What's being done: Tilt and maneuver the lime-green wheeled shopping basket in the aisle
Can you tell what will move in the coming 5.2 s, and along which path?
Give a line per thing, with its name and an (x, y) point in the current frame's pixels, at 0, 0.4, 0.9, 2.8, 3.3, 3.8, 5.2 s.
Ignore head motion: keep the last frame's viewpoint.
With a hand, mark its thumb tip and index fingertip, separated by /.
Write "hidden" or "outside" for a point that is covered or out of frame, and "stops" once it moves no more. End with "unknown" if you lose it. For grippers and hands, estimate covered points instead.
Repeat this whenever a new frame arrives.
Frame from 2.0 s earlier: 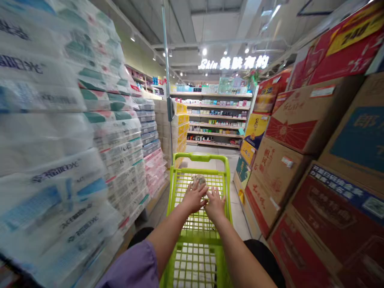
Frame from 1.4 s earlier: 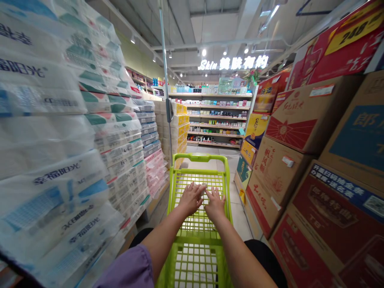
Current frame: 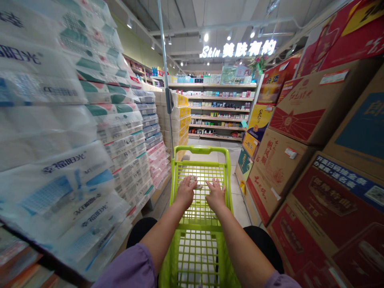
crumpled grey cleaning cloth: (192, 182) (191, 184) (189, 184) (190, 179) (190, 179) hidden (184, 175)

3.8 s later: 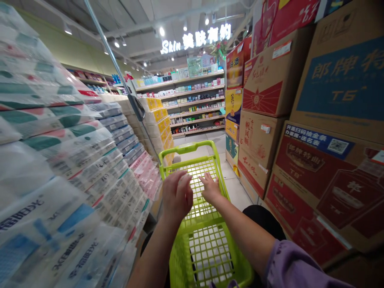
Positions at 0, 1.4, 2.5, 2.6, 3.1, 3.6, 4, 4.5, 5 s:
crumpled grey cleaning cloth: hidden (173, 181) (176, 182) (173, 182) (177, 184) (183, 184) (172, 183) (186, 185) hidden

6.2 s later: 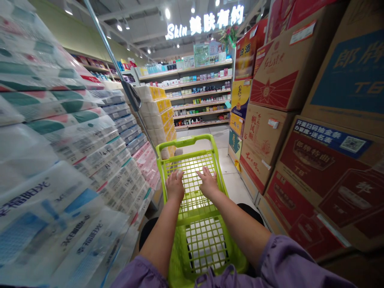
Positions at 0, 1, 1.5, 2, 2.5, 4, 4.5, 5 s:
crumpled grey cleaning cloth: (175, 174) (179, 173) (176, 173) (189, 175) (179, 172) (194, 176) (184, 169) (188, 174)
left hand: (181, 181)/(186, 174) (182, 182)/(188, 172) (179, 183)/(186, 173) (185, 185)/(195, 177) (182, 182)/(189, 174) (190, 186)/(200, 178) (190, 176)/(187, 165) (186, 188)/(184, 184)

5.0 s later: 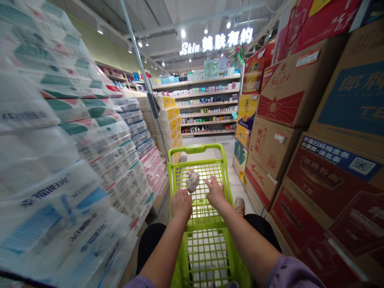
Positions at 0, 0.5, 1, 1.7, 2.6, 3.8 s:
crumpled grey cleaning cloth: (193, 181) (192, 181) (200, 177) (192, 190) (203, 183) (195, 188)
right hand: (211, 195)/(204, 179) (194, 184)/(195, 170) (199, 181)/(196, 174) (195, 196)/(190, 186) (204, 188)/(197, 182) (199, 196)/(192, 188)

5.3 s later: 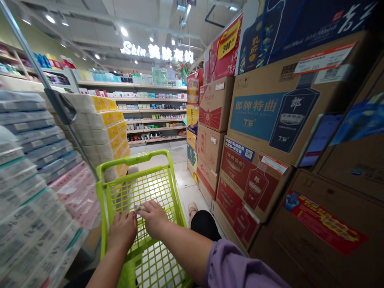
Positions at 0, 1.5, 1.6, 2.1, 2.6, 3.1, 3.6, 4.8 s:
crumpled grey cleaning cloth: (142, 210) (139, 215) (145, 206) (146, 210) (144, 209) (152, 200) (143, 216) (150, 203)
right hand: (144, 220)/(136, 211) (147, 219)/(135, 218) (154, 213)/(142, 207) (156, 214)/(142, 208) (156, 213)/(142, 207) (159, 210)/(146, 201) (153, 218)/(138, 218) (157, 212)/(146, 205)

